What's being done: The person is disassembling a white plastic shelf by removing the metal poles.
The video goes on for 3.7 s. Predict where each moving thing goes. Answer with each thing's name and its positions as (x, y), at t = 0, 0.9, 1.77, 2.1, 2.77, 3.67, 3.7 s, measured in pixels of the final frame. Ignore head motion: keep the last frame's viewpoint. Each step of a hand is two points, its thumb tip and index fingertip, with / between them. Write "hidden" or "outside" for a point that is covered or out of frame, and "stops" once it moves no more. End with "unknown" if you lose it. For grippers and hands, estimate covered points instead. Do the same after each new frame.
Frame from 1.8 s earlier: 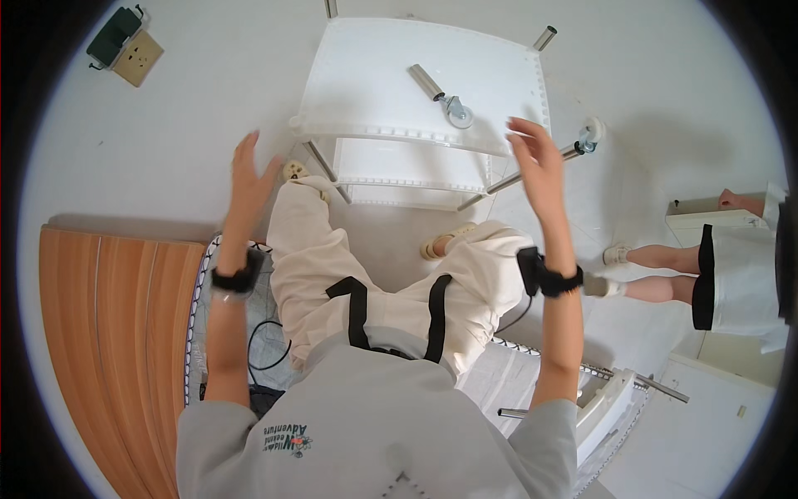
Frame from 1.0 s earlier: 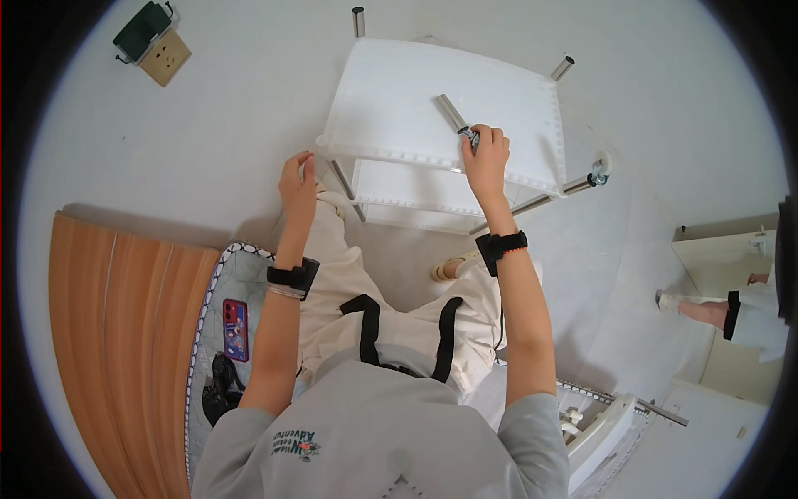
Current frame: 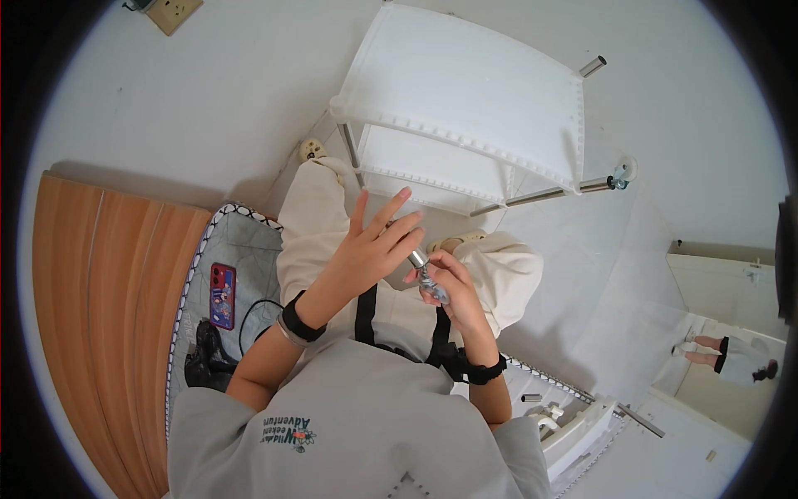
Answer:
short metal tube: (411, 252) (401, 259) (405, 235) (405, 235) (407, 231) hidden hidden
caster wheel: (433, 287) (419, 294) (423, 282) (419, 282) (418, 279) hidden hidden
phone in red and purple case: (222, 296) (222, 296) (222, 279) stops
left hand: (400, 244)/(412, 234) (392, 250)/(396, 240) (234, 285)/(207, 275) (232, 290)/(205, 279) (230, 290)/(202, 272) stops
right hand: (431, 265)/(424, 269) (420, 265)/(404, 283) (425, 258)/(411, 271) (421, 258)/(406, 270) (420, 255)/(406, 265) unknown

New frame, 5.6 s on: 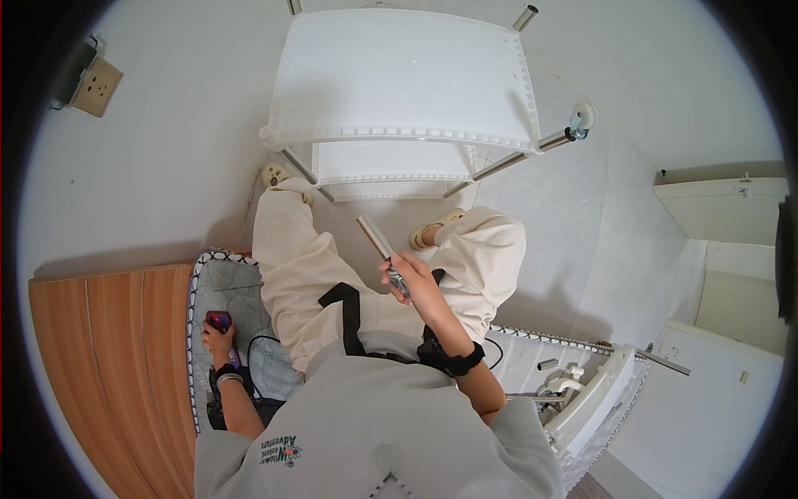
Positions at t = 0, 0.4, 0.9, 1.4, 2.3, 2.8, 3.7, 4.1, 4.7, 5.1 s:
short metal tube: hidden (374, 237) (380, 229) (388, 282) (323, 229) (398, 247) (472, 308) (467, 311) (465, 310) (530, 358)
caster wheel: hidden (397, 280) (402, 273) (396, 300) (455, 300) (463, 277) (532, 323) (524, 325) (533, 318) (561, 357)
left hand: (232, 328)/(202, 321) (233, 329)/(203, 320) (228, 292)/(203, 275) (391, 270)/(394, 258) (327, 232)/(321, 228) (395, 256)/(399, 238) (453, 335)/(480, 300) (452, 337)/(480, 282) (452, 335)/(481, 277) (436, 303)/(451, 260)

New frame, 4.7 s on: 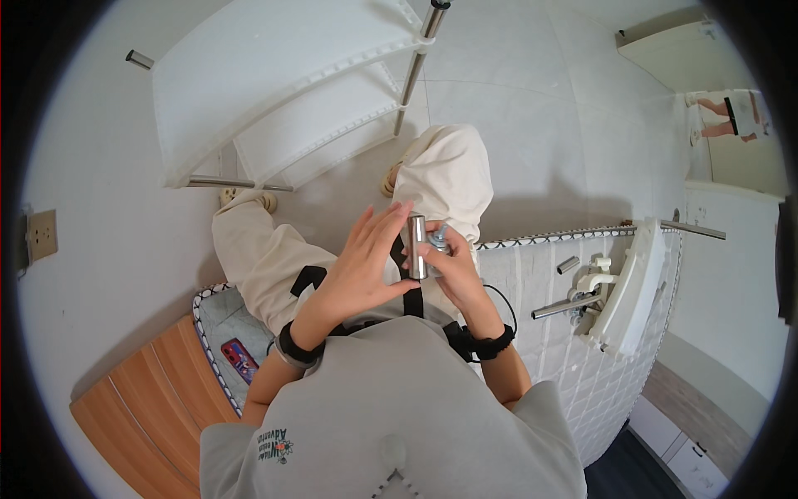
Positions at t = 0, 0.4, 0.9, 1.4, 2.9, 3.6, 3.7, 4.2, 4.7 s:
short metal tube: (418, 247) (544, 266) (539, 294) stops
caster wheel: (438, 243) (560, 262) (555, 311) stops
white plastic shelf: (274, 70) (274, 70) (274, 70) (274, 70) (285, 82) (281, 65) (283, 64) (282, 67) (264, 91)
metal tube with caster wheel: (436, 15) (436, 15) hidden hidden (469, 91) (443, 47) (444, 44) (446, 56) (344, 162)
left hand: (414, 280)/(409, 207) (382, 253)/(373, 202) (376, 250)/(373, 207) (363, 243)/(370, 212) (278, 171)/(278, 125) (259, 138)/(269, 96) (258, 137)/(269, 96) (253, 144)/(266, 98) (208, 169)/(223, 127)
right hand: (422, 242)/(420, 229) (549, 248)/(550, 253) (556, 295)/(552, 300) (556, 280)/(563, 277) (445, 93)/(449, 84) (422, 44)/(422, 57) (422, 40)/(421, 58) (415, 56)/(419, 71) (332, 144)/(343, 157)

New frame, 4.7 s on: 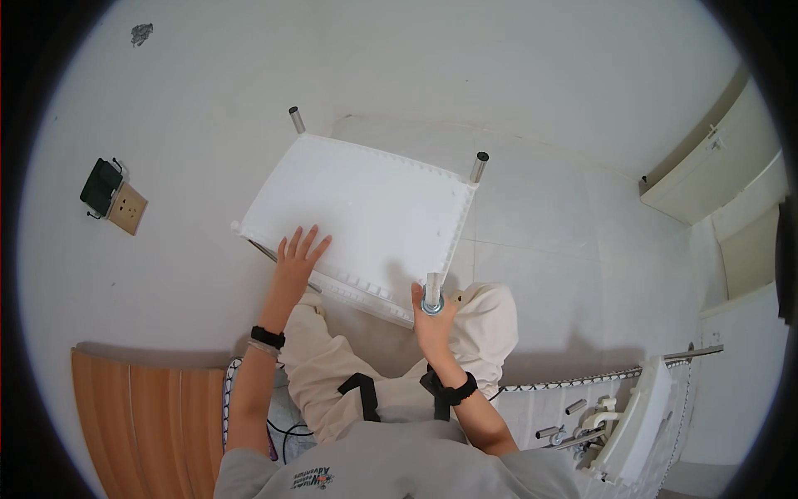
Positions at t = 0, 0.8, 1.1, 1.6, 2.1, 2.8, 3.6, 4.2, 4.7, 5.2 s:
white plastic shelf: (359, 221) (354, 224) (353, 225) (352, 224) (353, 223) (346, 223) (343, 228) (343, 232) (343, 235) (340, 238)
metal tube with caster wheel: (433, 299) (442, 297) (440, 298) (445, 297) (442, 299) (446, 298) (449, 304) (441, 298) (447, 305) (463, 296)
left hand: (304, 264)/(329, 238) (430, 323)/(426, 285) (428, 319)/(425, 288) (433, 315)/(429, 286) (430, 315)/(425, 292) (431, 315)/(426, 289) (433, 319)/(424, 294) (427, 320)/(418, 298) (431, 322)/(423, 298) (413, 323)/(410, 293)
right hand: (416, 285)/(420, 295) (419, 287)/(420, 293) (417, 285)/(420, 298) (419, 289)/(420, 293) (418, 293)/(425, 304) (421, 286)/(420, 295) (416, 303)/(420, 307) (412, 293)/(417, 300) (426, 291)/(429, 308) (450, 295)/(460, 305)

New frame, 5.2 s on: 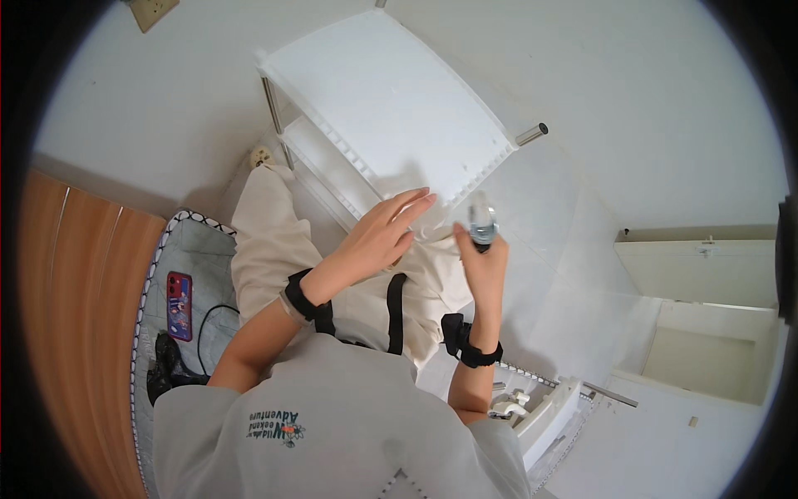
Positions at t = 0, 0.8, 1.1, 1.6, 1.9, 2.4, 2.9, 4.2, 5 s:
metal tube with caster wheel: (481, 232) (458, 236) (452, 255) (451, 248) (450, 252) (435, 269) (429, 292) (431, 268) (430, 270)
left hand: (415, 236)/(432, 204) (420, 254)/(431, 221) (407, 247)/(426, 230) (410, 242)/(426, 227) (412, 247)/(419, 233) (410, 241)/(410, 239) (424, 249)/(418, 252) (410, 267)/(424, 254) (413, 276)/(420, 260)
right hand: (469, 224)/(473, 240) (429, 254)/(447, 217) (485, 249)/(484, 227) (451, 251)/(458, 244) (448, 253)/(453, 246) (455, 286)/(448, 262) (421, 287)/(407, 291) (440, 269)/(447, 275) (438, 274)/(443, 277)

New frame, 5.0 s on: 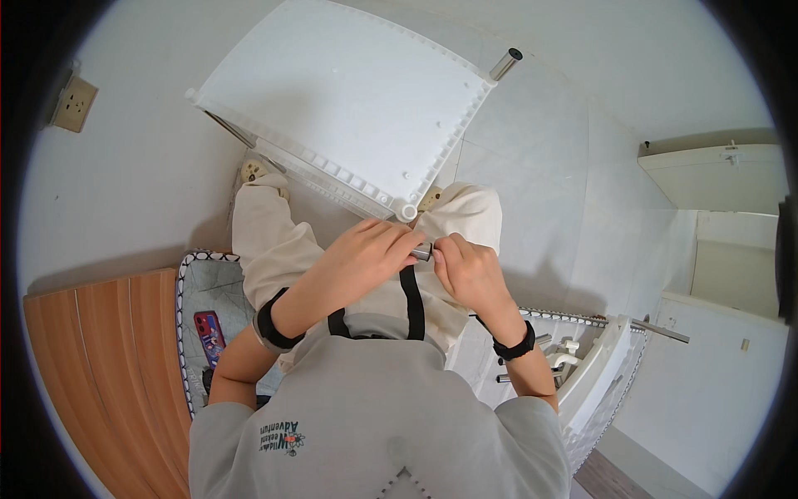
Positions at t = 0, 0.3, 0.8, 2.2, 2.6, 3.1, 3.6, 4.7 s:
metal tube with caster wheel: (425, 252) (420, 252) (418, 253) (408, 252) (412, 251) (401, 257) (403, 272) (405, 280)
left hand: (407, 264)/(409, 245) (402, 263)/(412, 238) (393, 264)/(397, 243) (396, 267)/(393, 242) (401, 265)/(406, 231) (397, 271)/(389, 249) (404, 285)/(386, 264) (401, 295)/(393, 273)
right hand: (437, 253)/(444, 254) (432, 253)/(439, 254) (431, 253)/(437, 253) (420, 254)/(430, 254) (420, 251)/(430, 252) (415, 257)/(423, 256) (420, 269)/(432, 265) (423, 280)/(436, 273)

